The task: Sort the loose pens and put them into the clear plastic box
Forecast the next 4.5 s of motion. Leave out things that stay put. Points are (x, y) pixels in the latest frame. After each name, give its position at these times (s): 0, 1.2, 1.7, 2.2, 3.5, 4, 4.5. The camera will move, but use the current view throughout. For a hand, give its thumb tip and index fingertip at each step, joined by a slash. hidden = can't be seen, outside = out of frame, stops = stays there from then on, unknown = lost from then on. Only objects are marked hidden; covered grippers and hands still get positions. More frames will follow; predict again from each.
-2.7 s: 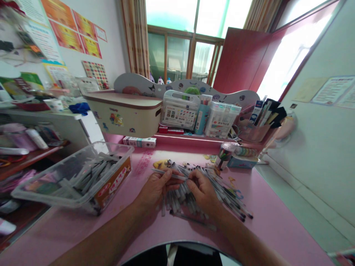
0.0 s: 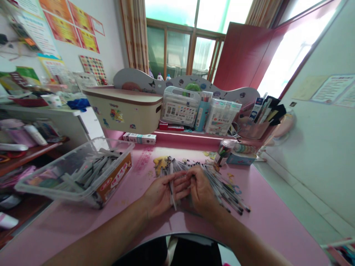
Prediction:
gray gel pen: (172, 189) (111, 142) hidden hidden hidden hidden hidden
gray gel pen: hidden (159, 190) (159, 190) (159, 190) (175, 171) (174, 166) (178, 171)
left hand: (178, 175)/(184, 173) (123, 151)/(125, 151) unknown
right hand: (192, 180)/(187, 180) (193, 176)/(187, 171) (193, 175)/(187, 172) (194, 175)/(188, 171) (190, 175)/(184, 175) (187, 179)/(181, 178) (184, 178)/(177, 181)

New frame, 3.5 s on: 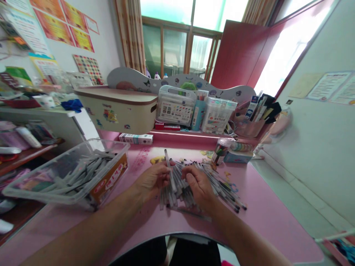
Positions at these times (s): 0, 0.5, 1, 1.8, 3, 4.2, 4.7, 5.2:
gray gel pen: (170, 171) (170, 166) (173, 171) (171, 184) (168, 169) stops
left hand: (172, 170)/(173, 164) (177, 166)/(176, 169) (180, 171)/(180, 173) (179, 175)/(182, 168) (175, 166)/(178, 168) stops
right hand: (186, 174)/(181, 174) (184, 178)/(177, 178) (180, 177)/(173, 181) (191, 165)/(188, 172) (188, 169)/(188, 179) (187, 168)/(188, 180) (186, 170)/(187, 178) (187, 173)/(187, 175)

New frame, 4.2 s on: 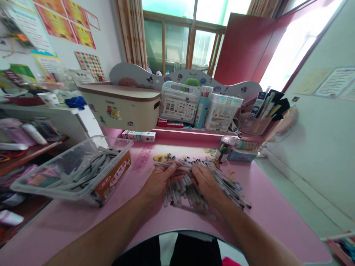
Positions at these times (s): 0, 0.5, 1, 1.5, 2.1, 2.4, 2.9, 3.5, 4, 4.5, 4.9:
gray gel pen: (172, 166) (172, 167) (172, 166) (157, 163) (178, 185) (180, 186) (178, 184) (137, 151) hidden hidden hidden
left hand: (179, 164)/(181, 165) (177, 163)/(180, 165) (178, 164)/(181, 167) (162, 160)/(162, 155) (178, 168)/(182, 168) (181, 170)/(185, 170) (177, 169)/(182, 168) (148, 169)/(149, 165) unknown
right hand: (191, 166)/(192, 178) (190, 168)/(191, 176) (191, 171)/(191, 172) (202, 161)/(206, 169) (195, 175)/(192, 171) (191, 176)/(182, 170) (189, 175)/(185, 160) (195, 171)/(191, 160) (194, 172)/(190, 161) (194, 171)/(189, 162) (194, 172)/(187, 163)

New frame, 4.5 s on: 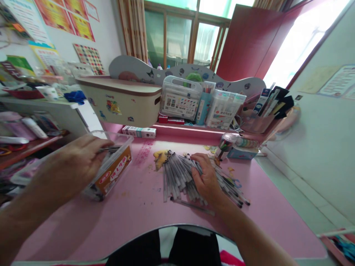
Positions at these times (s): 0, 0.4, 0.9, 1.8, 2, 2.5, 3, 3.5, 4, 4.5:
gray gel pen: (165, 185) (165, 185) (160, 186) (178, 157) (178, 160) (180, 164) (178, 164) (177, 178) (175, 163) (173, 161)
right hand: (194, 168)/(189, 159) (194, 169)/(187, 160) (192, 170)/(186, 161) (189, 168)/(183, 162) (189, 170)/(181, 168) (185, 171)/(182, 179) (184, 172)/(181, 178) (195, 160)/(193, 168) (197, 158)/(197, 173) (194, 163)/(193, 166)

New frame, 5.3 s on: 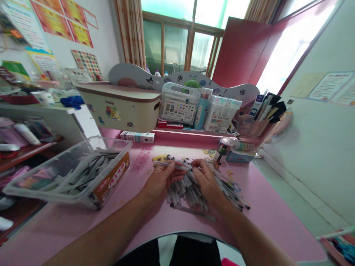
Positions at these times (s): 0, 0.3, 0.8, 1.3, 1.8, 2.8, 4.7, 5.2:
gray gel pen: (172, 166) (172, 166) (172, 165) (171, 166) (158, 162) (180, 187) hidden hidden
left hand: (177, 162)/(180, 165) (177, 162)/(180, 165) (175, 161)/(177, 163) (178, 161)/(179, 166) (163, 159)/(163, 155) (180, 172)/(186, 171) unknown
right hand: (193, 169)/(192, 170) (191, 171)/(191, 170) (191, 170)/(190, 173) (188, 174)/(190, 175) (198, 163)/(201, 171) (187, 176)/(181, 170) (197, 169)/(190, 167) (195, 171)/(188, 169)

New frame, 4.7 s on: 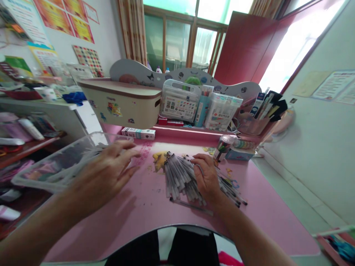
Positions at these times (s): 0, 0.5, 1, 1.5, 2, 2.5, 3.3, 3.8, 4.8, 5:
gray gel pen: (192, 206) (192, 208) (193, 206) (188, 190) (184, 188) (180, 170) (176, 163) (174, 163) (173, 161) (172, 177)
right hand: (196, 165)/(190, 163) (194, 167)/(188, 165) (194, 166)/(189, 164) (194, 165)/(189, 166) (184, 180)/(186, 183) (189, 175)/(189, 180) (186, 173)/(184, 179) (185, 172)/(181, 178) (184, 173)/(178, 171) (192, 167)/(187, 167)

